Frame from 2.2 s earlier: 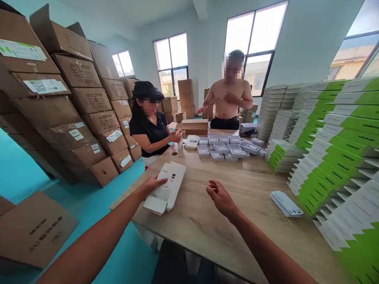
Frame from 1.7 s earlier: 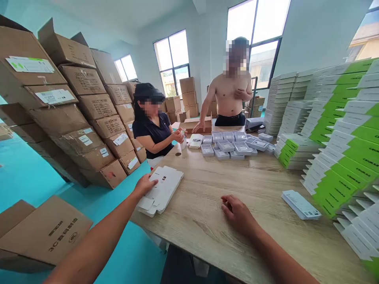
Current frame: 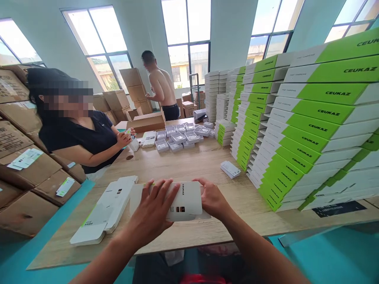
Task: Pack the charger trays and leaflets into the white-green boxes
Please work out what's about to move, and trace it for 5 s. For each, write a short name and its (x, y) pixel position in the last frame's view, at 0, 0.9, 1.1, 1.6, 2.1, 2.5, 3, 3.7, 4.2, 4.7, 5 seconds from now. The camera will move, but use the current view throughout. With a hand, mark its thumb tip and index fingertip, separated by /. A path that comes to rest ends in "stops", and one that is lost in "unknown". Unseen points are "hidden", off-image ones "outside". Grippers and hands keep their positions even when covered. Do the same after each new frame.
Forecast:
white-green product box: (175, 201) (187, 198) (182, 187) (182, 182) (190, 190) (189, 189) (190, 195) (185, 192) (186, 196) (182, 196) (181, 198)
left hand: (168, 211)/(178, 184) (176, 178)/(186, 187) (169, 173)/(181, 181) (185, 191)/(175, 158) (180, 201)/(189, 177) (184, 196)/(191, 179) (179, 198)/(183, 203) (183, 198)/(193, 186) (182, 202)/(183, 197) (180, 204)/(183, 196) (178, 205)/(180, 198)
right hand: (190, 200)/(190, 181) (197, 177)/(187, 185) (191, 184)/(186, 191) (201, 169)/(188, 177) (202, 174)/(187, 181) (189, 183)/(199, 192) (194, 192)/(199, 199) (194, 196)/(190, 193) (194, 190)/(195, 195) (192, 191)/(191, 192) (189, 193)/(186, 195)

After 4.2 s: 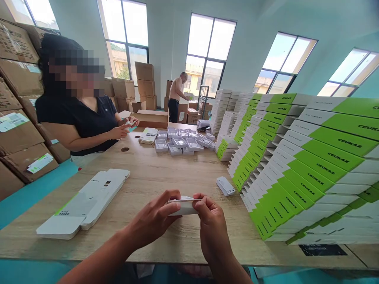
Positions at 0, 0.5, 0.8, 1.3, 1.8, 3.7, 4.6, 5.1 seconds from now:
white-green product box: (184, 206) (180, 205) (178, 207) (178, 196) (182, 194) (175, 178) (165, 171) (174, 179)
plastic tray with charger: hidden hidden hidden hidden hidden hidden (184, 184) (191, 214)
left hand: (177, 211)/(182, 206) (175, 213)/(181, 205) (174, 214)/(178, 207) (166, 204)/(170, 194) (169, 194)/(168, 177) (168, 182)/(170, 173) (165, 175)/(162, 166) (170, 184)/(172, 173)
right hand: (194, 201)/(193, 207) (191, 202)/(190, 202) (189, 203)/(185, 204) (187, 203)/(186, 192) (195, 192)/(195, 179) unknown

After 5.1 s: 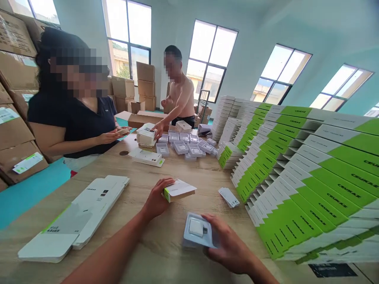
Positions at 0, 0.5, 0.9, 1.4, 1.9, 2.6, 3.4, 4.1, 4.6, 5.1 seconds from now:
white-green product box: (179, 190) (188, 200) (192, 237) (201, 266) (200, 269) (204, 262) (230, 144) stops
plastic tray with charger: (198, 230) (201, 212) (197, 221) hidden hidden hidden hidden hidden hidden hidden
white-green product box: (147, 157) (147, 157) (147, 157) (147, 157) (147, 157) (147, 157) (147, 157) (148, 164) (169, 177) (182, 188)
left hand: (174, 195)/(177, 183) (182, 206)/(187, 195) (184, 241)/(179, 213) (182, 276)/(192, 277) (193, 274)/(199, 263) (196, 263)/(201, 240) (182, 209)/(193, 205) (178, 197)/(177, 194) (178, 186)/(174, 183) (182, 192)/(181, 182)
right hand: (209, 248)/(199, 216) (193, 215)/(205, 184) (208, 245)/(210, 220) (224, 282)/(222, 279) (216, 275)/(216, 274) (230, 281)/(228, 242) (205, 147)/(206, 144) (159, 171)/(161, 164) (210, 189)/(207, 190) (232, 199)/(227, 202)

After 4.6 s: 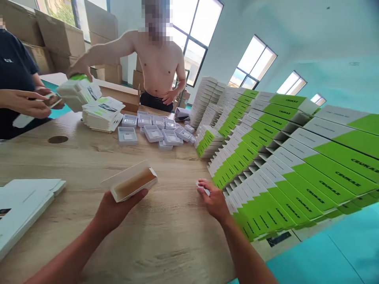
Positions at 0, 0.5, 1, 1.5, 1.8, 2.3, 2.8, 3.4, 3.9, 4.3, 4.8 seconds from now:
white-green product box: (133, 181) (151, 194) (153, 195) (153, 194) (152, 193) (144, 188) (136, 184) (155, 193) (149, 192) (146, 185) (157, 203)
small white leaflet: (203, 187) (206, 189) (205, 187) (205, 189) (205, 205) hidden hidden hidden hidden hidden hidden
plastic tray with charger: (171, 137) (171, 137) (171, 137) (171, 137) (171, 137) (171, 137) (169, 137) (170, 221) (164, 231) (166, 227) (195, 240)
left hand: (147, 191)/(142, 185) (153, 199)/(152, 183) (151, 201)/(154, 185) (150, 201)/(154, 186) (150, 199)/(152, 184) (142, 194)/(144, 178) (137, 190)/(137, 175) (148, 201)/(150, 185) (142, 201)/(146, 187) (142, 197)/(142, 178) (147, 206)/(157, 191)
right hand: (189, 188)/(185, 187) (210, 194)/(205, 197) (205, 195)/(208, 198) (204, 189)/(208, 194) (207, 195)/(203, 204) (170, 178)/(168, 184) (166, 140)/(171, 136) (168, 230)/(172, 211) (169, 185)/(170, 184) (179, 234)/(163, 200) (201, 262)/(193, 212)

